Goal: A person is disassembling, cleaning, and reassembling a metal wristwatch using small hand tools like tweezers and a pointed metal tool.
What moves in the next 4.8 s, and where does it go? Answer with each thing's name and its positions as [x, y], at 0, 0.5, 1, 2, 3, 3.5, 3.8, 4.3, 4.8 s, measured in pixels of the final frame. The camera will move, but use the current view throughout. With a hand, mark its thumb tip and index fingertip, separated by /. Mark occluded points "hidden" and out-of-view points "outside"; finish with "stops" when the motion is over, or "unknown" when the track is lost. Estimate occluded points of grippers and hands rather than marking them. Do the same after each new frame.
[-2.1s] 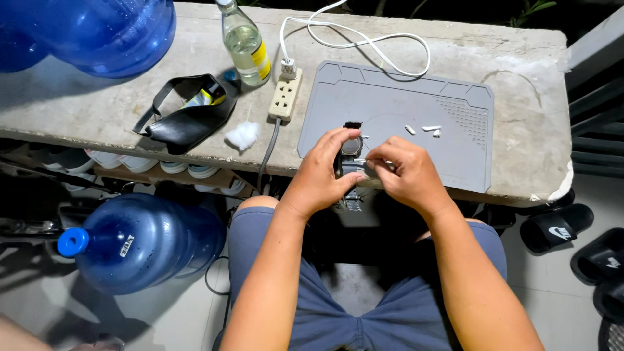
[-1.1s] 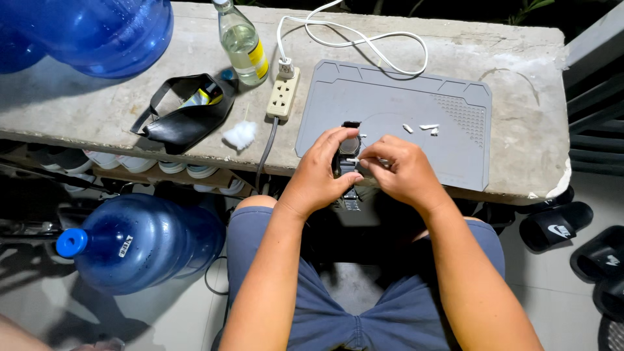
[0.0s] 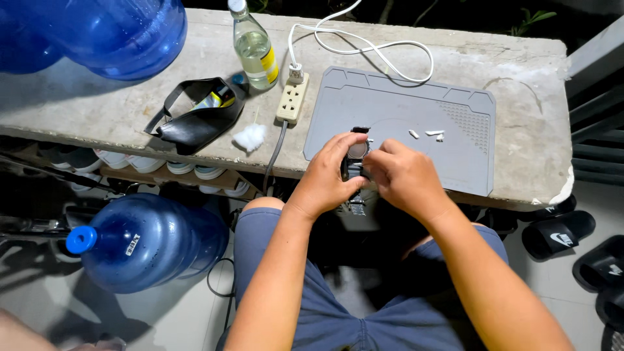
right hand: [372, 165]/[373, 170] [367, 171]/[368, 173] [367, 164]/[362, 166] [363, 177]/[362, 175] [377, 170]/[373, 170] [376, 167]/[373, 168] [378, 170]/[373, 171] [385, 171]/[378, 170] [378, 169]/[374, 170]

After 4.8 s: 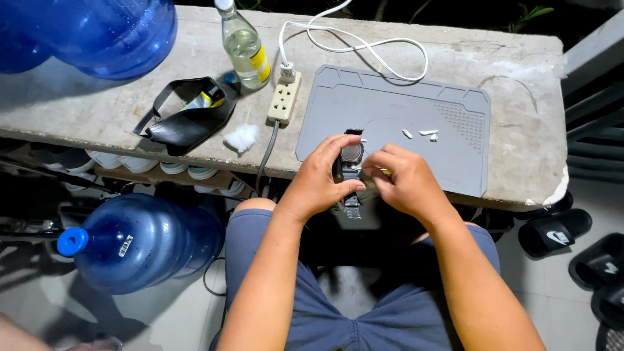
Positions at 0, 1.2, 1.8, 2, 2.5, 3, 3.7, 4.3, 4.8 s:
black wristwatch: [351, 153] [350, 153] [350, 160] [350, 162] [356, 169] stops
small cotton-tipped cleaning tool: [369, 169] [384, 148] [435, 126] [393, 160] [372, 167] [371, 168] [372, 166] stops
left hand: [365, 190]/[358, 139] [349, 158]/[345, 142] [360, 178]/[348, 145] [369, 183]/[343, 153] [375, 181]/[361, 152] stops
right hand: [371, 171]/[367, 172] [391, 151]/[386, 147] [439, 133]/[436, 129] [397, 162]/[395, 158] [381, 169]/[375, 167] [378, 168]/[373, 168] stops

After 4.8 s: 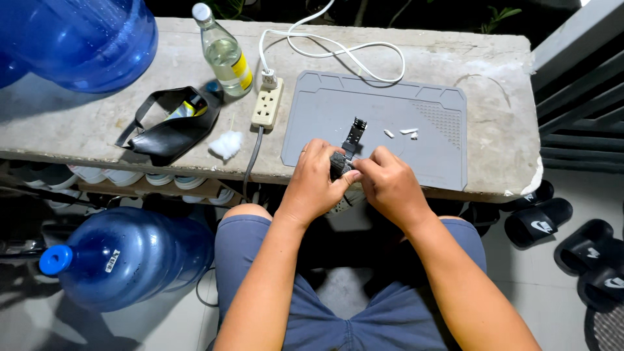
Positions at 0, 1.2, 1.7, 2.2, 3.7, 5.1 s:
small cotton-tipped cleaning tool: [351, 164] [352, 163] [353, 163] [355, 159] [346, 150] [355, 155]
left hand: [358, 177]/[344, 153] [359, 178]/[339, 141] [359, 178]/[339, 141] [360, 178]/[339, 141] [358, 179]/[338, 142] [359, 177]/[343, 147]
right hand: [359, 167]/[357, 169] [359, 164]/[354, 167] [359, 166]/[357, 168] [363, 161]/[360, 163] [361, 156]/[351, 157] [371, 159]/[359, 158]

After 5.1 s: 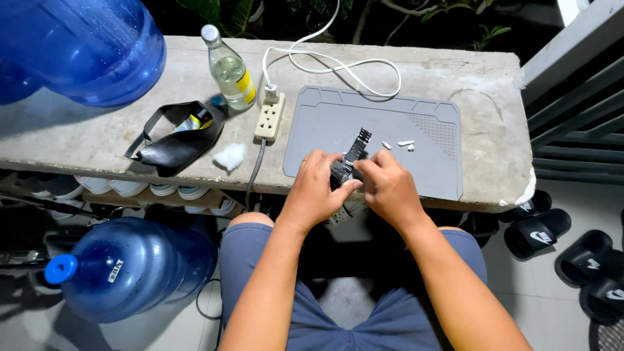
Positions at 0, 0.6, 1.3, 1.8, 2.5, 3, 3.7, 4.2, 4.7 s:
small cotton-tipped cleaning tool: [353, 167] [354, 166] [353, 169] [349, 164] [374, 158] [377, 158] [355, 161] [355, 163] [357, 169]
left hand: [357, 187]/[341, 158] [359, 186]/[343, 161] [358, 186]/[337, 149] stops
right hand: [368, 171]/[356, 170] [370, 172]/[360, 171] [366, 175]/[360, 176] [363, 170]/[359, 173] [383, 162]/[378, 156] [387, 158]/[379, 157] [365, 168]/[360, 167] [364, 167]/[360, 168] [369, 174]/[366, 177]

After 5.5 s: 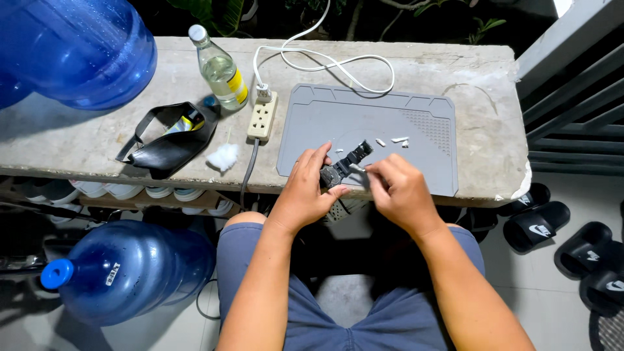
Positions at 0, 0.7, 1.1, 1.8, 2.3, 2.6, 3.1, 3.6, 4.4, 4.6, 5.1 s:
small cotton-tipped cleaning tool: [361, 170] [347, 177] [350, 177] [343, 174] [342, 173] [343, 174] [354, 180] [348, 178] [347, 180] [352, 179] [363, 170]
left hand: [347, 192]/[330, 146] [347, 192]/[330, 146] [342, 197]/[327, 151] [341, 192]/[328, 151] [340, 193]/[325, 154] [343, 192]/[325, 156] [347, 194]/[323, 157] [345, 197]/[325, 163] [346, 195]/[325, 164] [352, 198]/[339, 165] [347, 186]/[339, 174]
right hand: [372, 173]/[368, 175] [356, 179]/[351, 178] [356, 179]/[353, 176] [350, 176]/[350, 177] [350, 173]/[350, 178] [348, 174]/[352, 179] [362, 183]/[362, 187] [356, 180]/[356, 183] [358, 184]/[355, 189] [361, 180]/[356, 184] [372, 170]/[366, 172]

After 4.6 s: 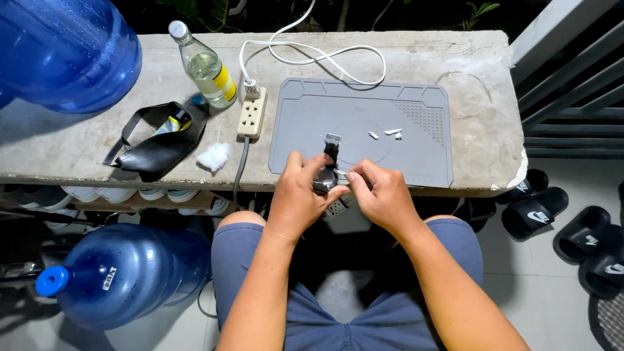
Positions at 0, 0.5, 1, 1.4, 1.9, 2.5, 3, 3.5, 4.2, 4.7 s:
black wristwatch: [325, 178] [330, 170] [323, 164] stops
small cotton-tipped cleaning tool: [344, 175] [355, 166] [359, 164] [359, 164] [349, 167] [343, 164] [342, 164] [339, 160] [338, 159] [345, 167]
left hand: [345, 194]/[331, 162] [340, 182]/[331, 171] [323, 180]/[329, 164] [322, 174]/[320, 145] [329, 177]/[320, 152] [330, 179]/[319, 144] stops
right hand: [354, 176]/[348, 180] [365, 166]/[359, 167] [369, 165]/[362, 161] [367, 168]/[362, 161] [356, 173]/[354, 170] [347, 169]/[346, 167] [349, 171]/[349, 169] [348, 164]/[346, 167] [347, 164]/[347, 170] [353, 174]/[355, 180]

